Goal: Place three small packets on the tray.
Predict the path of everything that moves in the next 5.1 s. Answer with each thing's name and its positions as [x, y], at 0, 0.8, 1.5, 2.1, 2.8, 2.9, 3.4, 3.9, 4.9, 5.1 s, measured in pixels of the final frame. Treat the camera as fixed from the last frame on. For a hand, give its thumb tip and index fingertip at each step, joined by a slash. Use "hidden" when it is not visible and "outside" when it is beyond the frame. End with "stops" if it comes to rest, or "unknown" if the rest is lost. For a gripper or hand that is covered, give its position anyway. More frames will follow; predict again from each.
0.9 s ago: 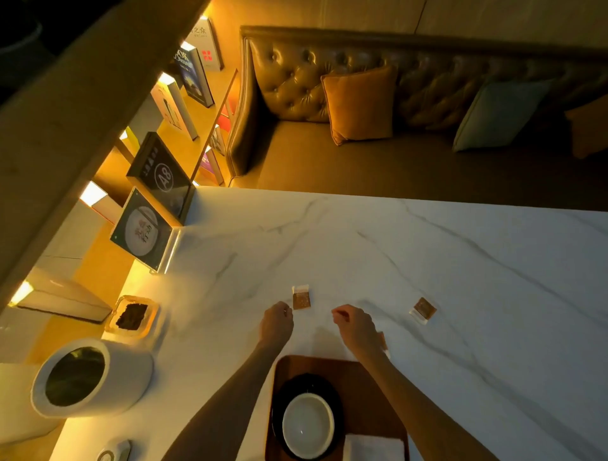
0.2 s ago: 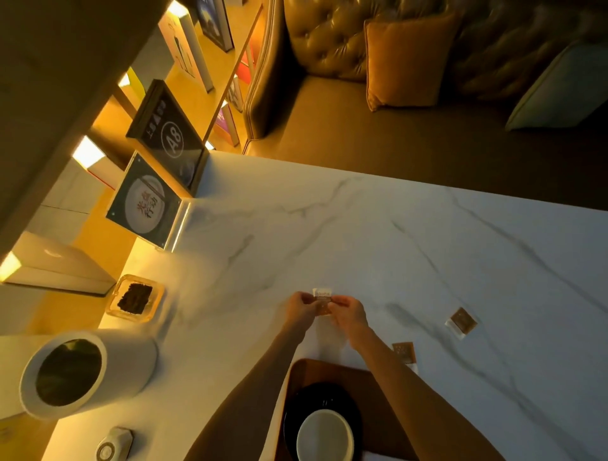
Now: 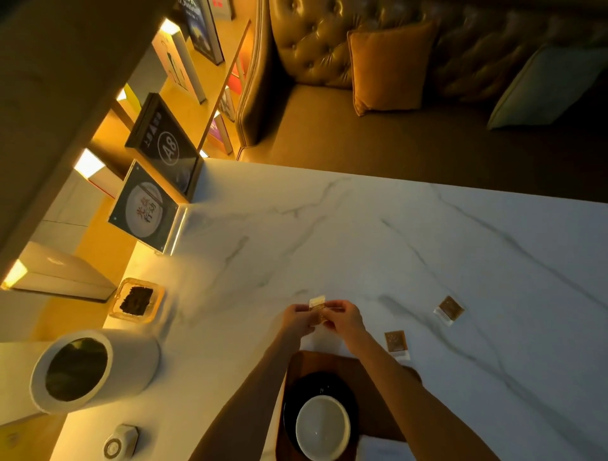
small brown and white packet: [317, 307] [357, 355] [351, 331] [346, 335] hidden hidden hidden hidden hidden hidden
small brown and white packet: [397, 344] [394, 343] [381, 344] [363, 335] [367, 339] [369, 334] [368, 323] [365, 325] hidden hidden
small brown and white packet: [448, 310] [448, 310] [448, 310] [448, 310] [448, 310] [448, 310] [445, 307] [389, 317] [360, 291] [357, 291]
left hand: [323, 313]/[321, 314] [361, 350]/[355, 346] [352, 331]/[355, 325] [351, 316]/[355, 327] [372, 341]/[375, 336] [374, 336]/[377, 332] [371, 325]/[375, 319] [365, 318]/[370, 322] [351, 293]/[351, 281] [351, 293]/[353, 287]
right hand: [323, 311]/[326, 306] [403, 340]/[409, 341] [392, 337]/[397, 334] [374, 318]/[365, 322] [384, 328]/[380, 324] [402, 321]/[397, 317] [443, 313]/[450, 298] [397, 314]/[397, 315] [365, 292]/[364, 285] [365, 290]/[363, 282]

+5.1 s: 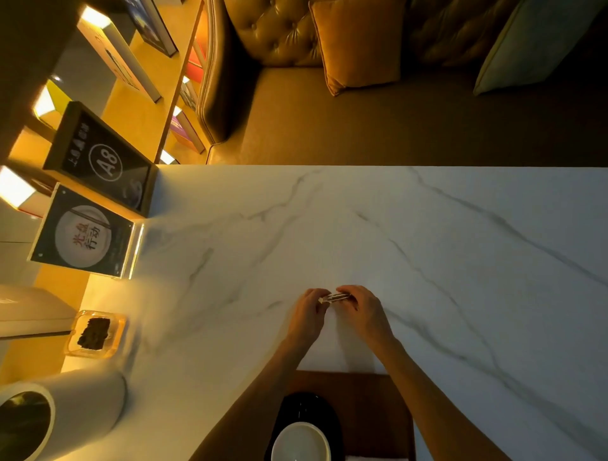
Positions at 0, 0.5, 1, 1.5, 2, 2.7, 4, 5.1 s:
small brown and white packet: [334, 298] [332, 302] [325, 386] outside outside outside [381, 422] [378, 421]
left hand: [327, 301]/[329, 294] [326, 303]/[326, 296] [312, 379]/[322, 388] outside outside outside [371, 433]/[374, 420] [370, 436]/[373, 417]
right hand: [340, 298]/[339, 288] [339, 303]/[340, 290] [345, 364]/[334, 360] outside outside outside [405, 443]/[389, 416] [403, 449]/[392, 409]

